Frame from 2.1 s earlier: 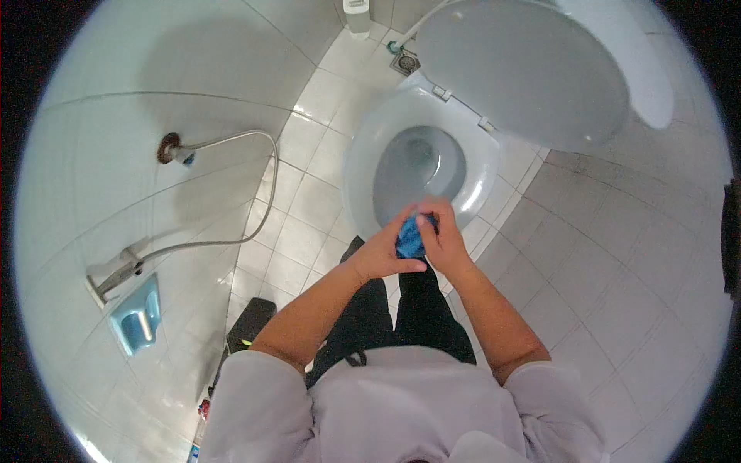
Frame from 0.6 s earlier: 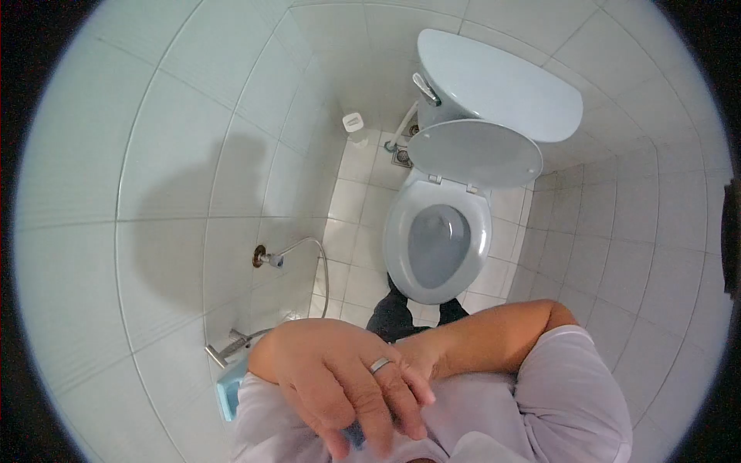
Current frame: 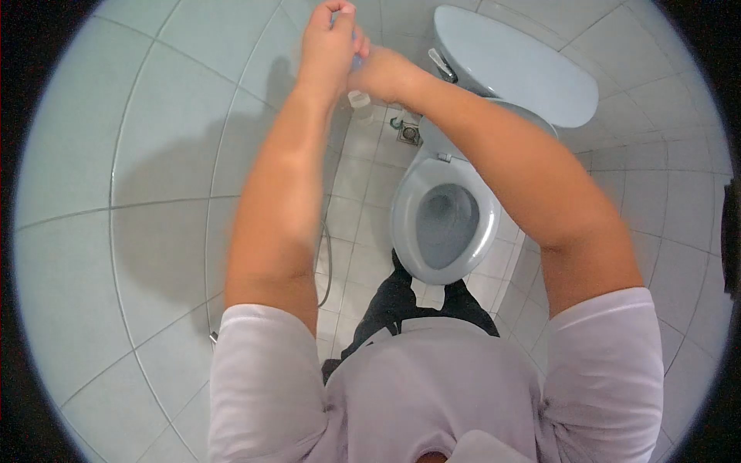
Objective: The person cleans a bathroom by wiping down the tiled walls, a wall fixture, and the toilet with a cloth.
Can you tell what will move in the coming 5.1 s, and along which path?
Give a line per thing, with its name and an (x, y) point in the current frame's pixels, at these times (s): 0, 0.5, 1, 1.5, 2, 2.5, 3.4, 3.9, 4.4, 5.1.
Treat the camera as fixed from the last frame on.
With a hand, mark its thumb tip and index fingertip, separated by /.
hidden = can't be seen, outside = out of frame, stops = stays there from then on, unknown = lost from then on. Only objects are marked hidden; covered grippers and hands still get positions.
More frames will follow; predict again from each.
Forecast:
blue cloth: (357, 63) (366, 60) (360, 80) (420, 190) (522, 283) (526, 248) (497, 212) (470, 238) (442, 264) (435, 271)
oval toilet seat ring: (445, 222) (445, 222) (445, 222) (445, 222) (439, 221) (494, 202) (491, 135) (506, 149) (496, 154) (491, 165)
left hand: (346, 1)/outside (337, 18)/(340, 15) (353, 73)/(349, 60) (433, 226)/(435, 198) (435, 289)/(434, 262) (483, 246)/(490, 221) (526, 121)/(507, 114) (522, 129)/(504, 115) (525, 132)/(507, 121) (530, 136)/(511, 126)
right hand: (338, 82)/(351, 79) (365, 66)/(370, 49) (363, 110)/(373, 73) (432, 187)/(423, 187) (531, 274)/(530, 274) (544, 246)/(535, 243) (497, 206)/(502, 200) (415, 184)/(409, 176) (414, 275)/(410, 267) (425, 267)/(420, 260)

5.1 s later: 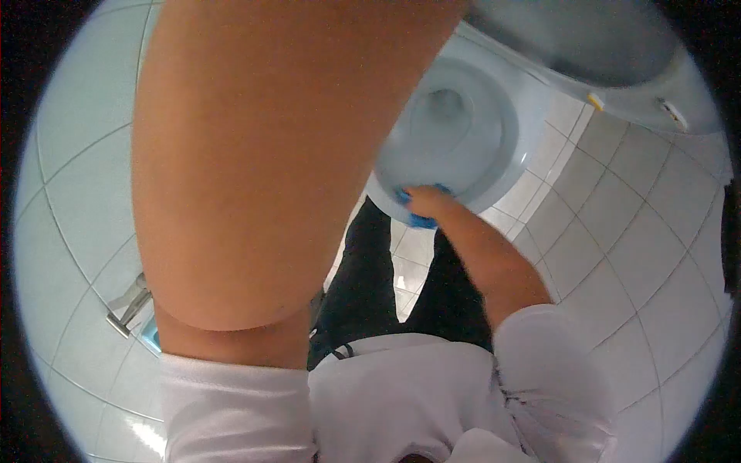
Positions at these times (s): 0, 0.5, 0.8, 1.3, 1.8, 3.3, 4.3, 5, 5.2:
blue cloth: (421, 208) (460, 195) (550, 110) (487, 73) (536, 135) (516, 98) outside (447, 21) (565, 88)
oval toilet seat ring: (591, 60) (599, 44) (603, 48) (620, 31) (623, 24) (440, 126) stops
oval toilet lid: (579, 37) (579, 37) (579, 37) (579, 37) (579, 37) (579, 37) outside outside outside
right hand: (407, 200)/(403, 186) (461, 211)/(451, 206) (539, 120)/(539, 90) (461, 84)/(456, 60) (525, 157)/(517, 131) (578, 178)/(611, 104) unknown

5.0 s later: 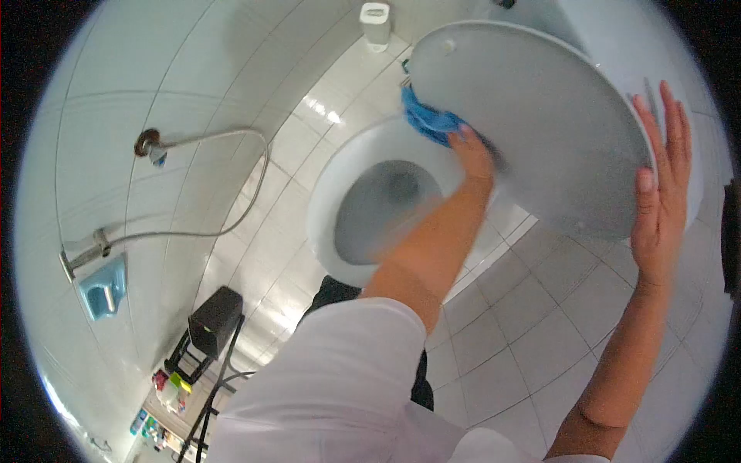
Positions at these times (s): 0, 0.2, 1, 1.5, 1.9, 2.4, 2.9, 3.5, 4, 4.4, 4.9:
blue cloth: (431, 119) (504, 203) (324, 206) (288, 275) (255, 275) (395, 257) (394, 109) (380, 159) (430, 108) (497, 169) (499, 169)
oval toilet lid: (533, 130) (529, 131) (530, 129) (409, 224) (398, 200) stops
left hand: (460, 123)/(449, 123) (508, 196)/(519, 198) (324, 211)/(315, 203) (277, 280)/(273, 276) (246, 287)/(243, 284) (347, 303)/(338, 280) (336, 222)/(321, 208) (321, 218)/(310, 203) (394, 172)/(378, 147) stops
right hand: (638, 170)/(635, 98) (637, 171)/(635, 95) (638, 159)/(639, 91) (390, 343)/(362, 313) (342, 288)/(327, 278) (392, 261)/(396, 237) (386, 133)/(388, 112) (383, 192)/(375, 167) (422, 112)/(427, 93) (498, 169)/(497, 153) (508, 176)/(500, 154)

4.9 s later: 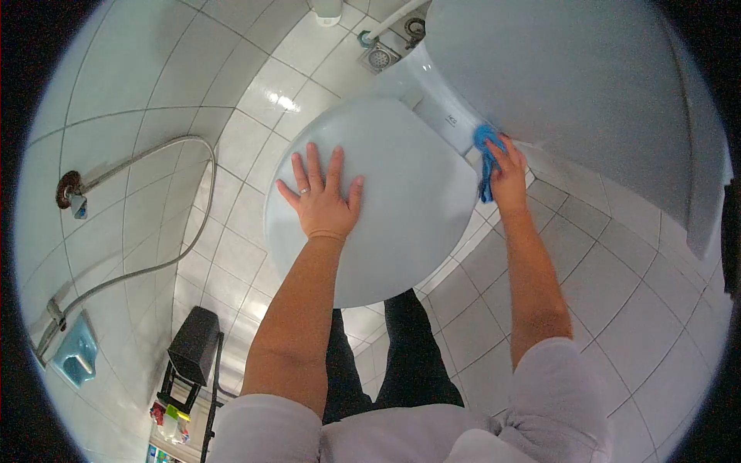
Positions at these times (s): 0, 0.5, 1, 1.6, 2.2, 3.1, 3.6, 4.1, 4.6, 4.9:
blue cloth: (486, 156) (466, 171) (447, 247) (416, 227) (464, 74) (645, 226) hidden hidden (600, 187) (625, 151)
left hand: (359, 176)/(338, 148) (357, 177)/(337, 147) (358, 178)/(337, 148) (348, 164)/(410, 147) (462, 63)/(446, 67) (623, 164)/(643, 159) unknown
right hand: (497, 163)/(487, 138) (469, 174)/(473, 162) (451, 262)/(441, 247) unknown

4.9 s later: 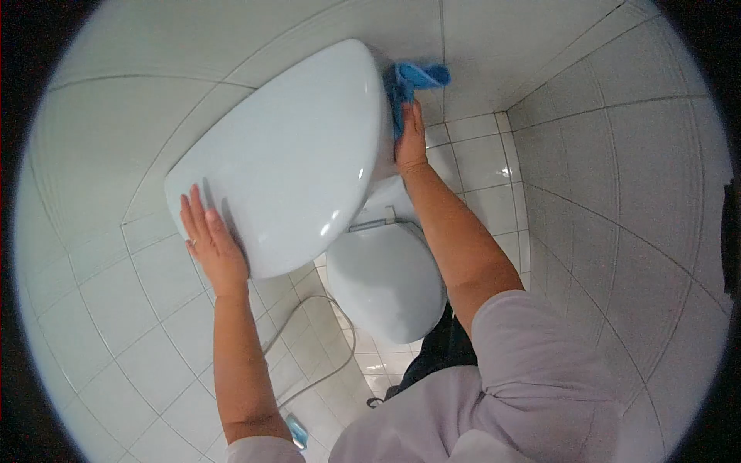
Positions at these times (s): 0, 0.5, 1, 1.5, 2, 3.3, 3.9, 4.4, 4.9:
blue cloth: (408, 89) (417, 171) hidden hidden hidden hidden hidden hidden outside
left hand: (210, 209)/(194, 184) (209, 208)/(189, 187) (208, 207)/(182, 193) (212, 205)/(191, 190) (205, 212)/(186, 196) (204, 231)/(181, 210) (183, 230)/(164, 210) outside unknown
right hand: (399, 107)/(403, 93) (444, 154)/(428, 144) unknown

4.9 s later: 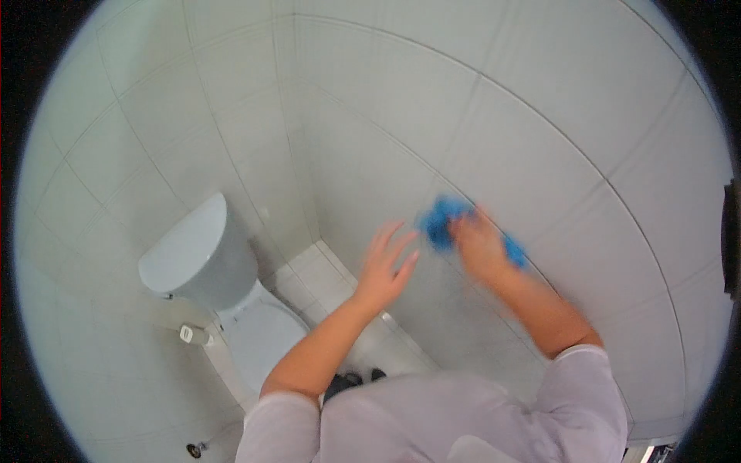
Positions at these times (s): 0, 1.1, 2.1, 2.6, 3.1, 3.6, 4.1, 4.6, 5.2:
blue cloth: (454, 226) (307, 35) (325, 149) (360, 291) (322, 251) (337, 277) (391, 342) (409, 330) (442, 255)
left hand: (413, 254)/(411, 234) (318, 21)/(300, 11) (329, 129)/(315, 125) (342, 264)/(342, 269) (318, 240)/(316, 242) (336, 270)/(343, 270) (377, 310)/(380, 311) (421, 316)/(406, 301) (433, 268)/(442, 246)
right hand: (460, 236)/(454, 219) (433, 119)/(421, 87) (465, 170)/(474, 144) (408, 335)/(410, 324) (378, 315)/(377, 298) (374, 317)/(373, 305) (377, 322)/(379, 310) (422, 342)/(426, 325) (415, 306)/(421, 288)

